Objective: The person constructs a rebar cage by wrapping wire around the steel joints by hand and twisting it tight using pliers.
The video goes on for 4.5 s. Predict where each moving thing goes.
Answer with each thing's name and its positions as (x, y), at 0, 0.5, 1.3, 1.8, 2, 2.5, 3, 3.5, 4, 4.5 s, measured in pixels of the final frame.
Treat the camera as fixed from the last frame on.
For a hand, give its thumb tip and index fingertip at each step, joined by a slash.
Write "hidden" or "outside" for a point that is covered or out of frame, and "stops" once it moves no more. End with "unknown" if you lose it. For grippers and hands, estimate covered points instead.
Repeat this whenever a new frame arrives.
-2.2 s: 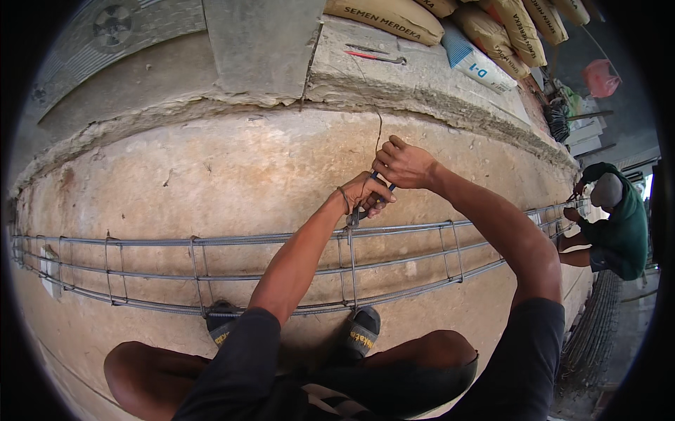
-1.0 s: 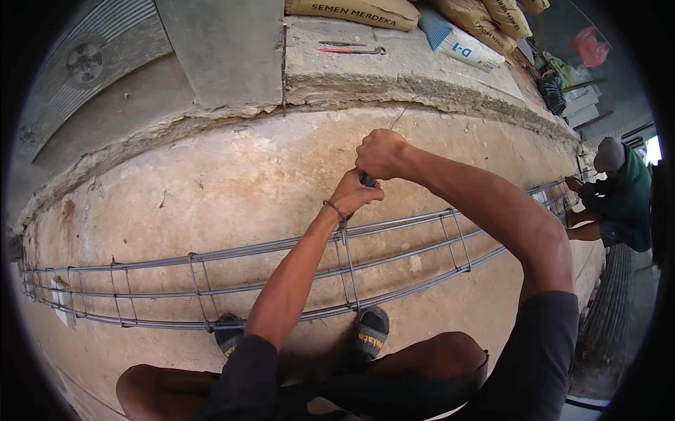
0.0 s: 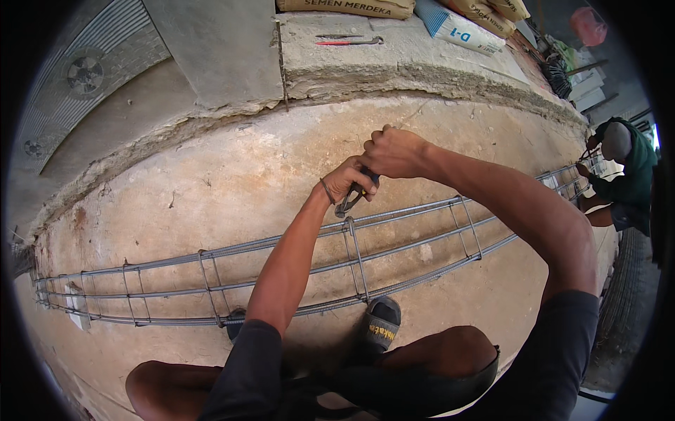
blue-handled pincer pliers: (358, 189) (438, 230) (457, 238) (458, 301) (488, 295) stops
thin steel tie wire: (412, 116) (438, 300) (431, 240) (422, 193) (432, 215) (467, 272) (444, 263) (513, 245) (476, 236) (470, 213)
left hand: (377, 189)/(383, 180) (430, 238)/(431, 222) (437, 245)/(432, 248) (417, 207)/(421, 213) (431, 205)/(441, 202) (454, 284)/(462, 290) (448, 272)/(446, 267) (454, 211)/(450, 208) (458, 217)/(452, 219) (463, 213)/(463, 212)
right hand: (383, 166)/(382, 159) (430, 268)/(433, 265) (464, 262)/(464, 247) (465, 319)/(459, 315) (492, 310)/(493, 300) (480, 262)/(469, 256) (456, 287)/(450, 276) (509, 242)/(504, 238) (486, 240)/(484, 239) (483, 222)/(485, 221)

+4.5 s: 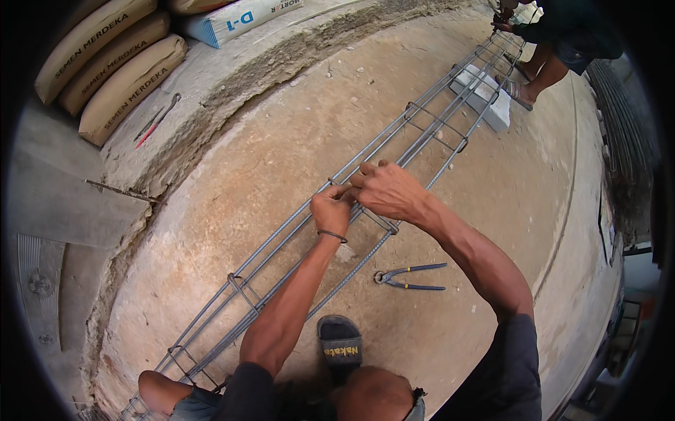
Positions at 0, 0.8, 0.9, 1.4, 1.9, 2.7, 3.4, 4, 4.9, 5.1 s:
thin steel tie wire: (350, 189) (344, 151) (338, 151) (399, 191) (356, 189) (379, 215) (387, 222) (379, 207) (381, 215) (373, 208)
left hand: (350, 191)/(351, 189) (358, 188)/(358, 193) (356, 186)/(356, 193) (371, 167)/(366, 174) (358, 193)/(356, 192) (362, 209)/(354, 189) (369, 204)/(345, 173) (359, 197)/(343, 178) (358, 192)/(341, 174) (352, 193)/(335, 174)
right hand: (363, 194)/(368, 190) (373, 194)/(373, 187) (382, 198)/(380, 193) (342, 191)/(347, 188) (365, 184)/(373, 176) (404, 230)/(389, 218) (364, 193)/(366, 199) (369, 194)/(363, 197) (382, 213)/(392, 208) (373, 207)/(382, 207)

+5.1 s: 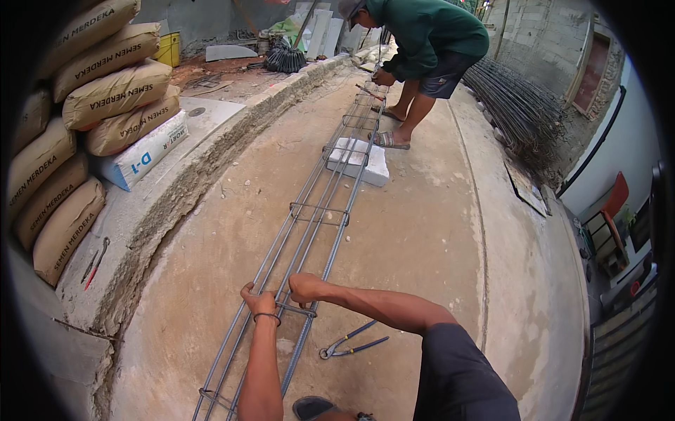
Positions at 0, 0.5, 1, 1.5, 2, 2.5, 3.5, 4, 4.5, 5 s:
thin steel tie wire: (292, 301) (287, 290) (289, 281) (259, 286) (286, 307) (276, 307) (298, 297) (295, 305) (280, 269) (259, 277)
left hand: (270, 295)/(251, 283) (267, 292)/(258, 288) (267, 283)/(265, 286) (270, 296)/(262, 293) (271, 291)/(269, 294) (283, 315)/(278, 305) (293, 292)/(295, 285) (273, 302)/(270, 300) (282, 301)/(282, 299) (279, 290)/(280, 291)
right hand: (291, 300)/(299, 297) (283, 279)/(281, 282) (286, 275)/(287, 265) (257, 273)/(258, 270) (297, 328)/(299, 324) (275, 305)/(280, 298) (271, 311)/(269, 299) (328, 307)/(323, 303) (265, 299)/(266, 293) (380, 346)/(368, 331)

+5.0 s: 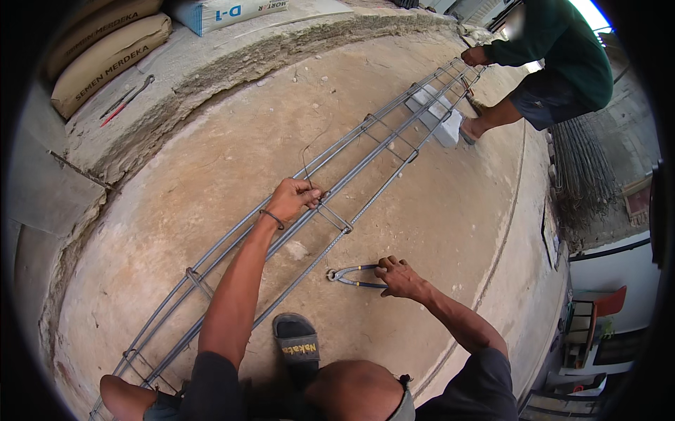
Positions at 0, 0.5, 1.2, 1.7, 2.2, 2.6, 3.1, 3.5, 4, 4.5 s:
blue-handled pincer pliers: (359, 276) (357, 277) (325, 197) (308, 191) (338, 194) (324, 158) (325, 146) (357, 165) (361, 170) (356, 171)
thin steel tie wire: (307, 168) (326, 167) (323, 181) (323, 177) (351, 223) (341, 208) (326, 209) hidden hidden hidden
left hand: (321, 191)/(322, 193) (323, 185)/(321, 184) (323, 210)/(320, 193) (334, 206)/(323, 190) (345, 206)/(334, 177) (358, 176)/(351, 170) (359, 166)/(348, 164) (379, 180)/(366, 175) (378, 182)/(368, 172) (366, 177)/(359, 167)
right hand: (382, 293)/(378, 272) (380, 287)/(373, 276) (382, 189)/(369, 165) (366, 167)/(346, 152) (373, 179)/(382, 183) (346, 149)/(337, 139) (351, 160)/(347, 148) (380, 174)/(379, 168) (382, 171)/(384, 170) (365, 165)/(372, 152)

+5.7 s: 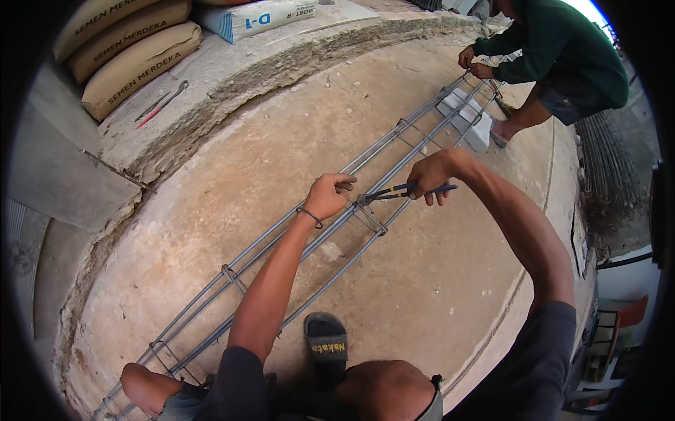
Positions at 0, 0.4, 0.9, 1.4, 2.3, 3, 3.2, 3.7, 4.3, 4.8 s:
blue-handled pincer pliers: (403, 193) (389, 184) (393, 191) (388, 177) (422, 200) (322, 219) (312, 204) (311, 252) (392, 304) (392, 304)
thin steel tie wire: (361, 205) (359, 207) hidden hidden (386, 174) (255, 234) (254, 235) (217, 254) (316, 323) (313, 326)
left hand: (352, 194)/(355, 173) (363, 212)/(355, 183) (382, 211)/(372, 178) (396, 197)/(400, 180) (345, 170)/(335, 150) (242, 229)/(245, 208) (230, 251)/(233, 231) (209, 250)/(229, 268) (293, 311)/(294, 336) (271, 331)/(265, 348)
right hand: (417, 198)/(418, 196) (415, 182)/(410, 174) (414, 184)/(410, 177) (415, 171)/(405, 156) (454, 230)/(438, 231) (357, 251)/(334, 238) (345, 235)/(329, 214) (350, 268)/(322, 256) (337, 348)/(339, 312) (351, 316)/(357, 315)

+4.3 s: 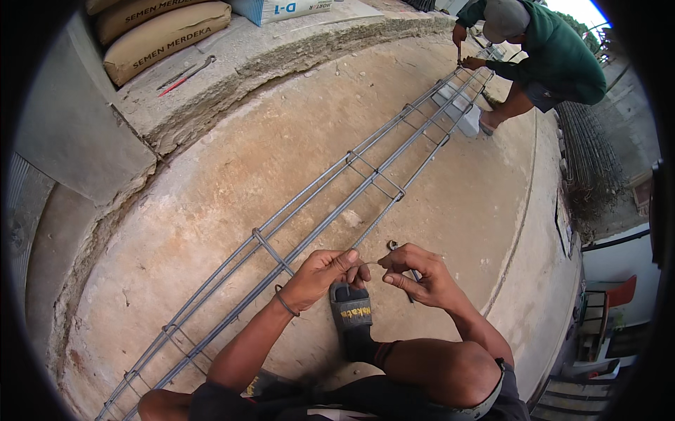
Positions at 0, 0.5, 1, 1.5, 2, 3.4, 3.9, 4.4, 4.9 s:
thin steel tie wire: (369, 262) (361, 271) (398, 267) (438, 217) (389, 194) (394, 196) (401, 200) (392, 189) (394, 199)
left hand: (350, 250)/(347, 280) (321, 280)/(311, 302) (383, 287)/(384, 300) (378, 238)/(375, 230) (377, 190)/(370, 191) (394, 197)/(388, 191) (392, 204)/(397, 199) (391, 188)/(386, 188) (392, 187)/(385, 185)
right hand: (388, 286)/(388, 250) (394, 258)/(397, 259) (429, 244)/(407, 236) (445, 225)/(442, 220) (396, 198)/(393, 196) (401, 196)/(398, 197) (400, 187)/(400, 181) (408, 187)/(409, 178) (396, 197)/(392, 202)

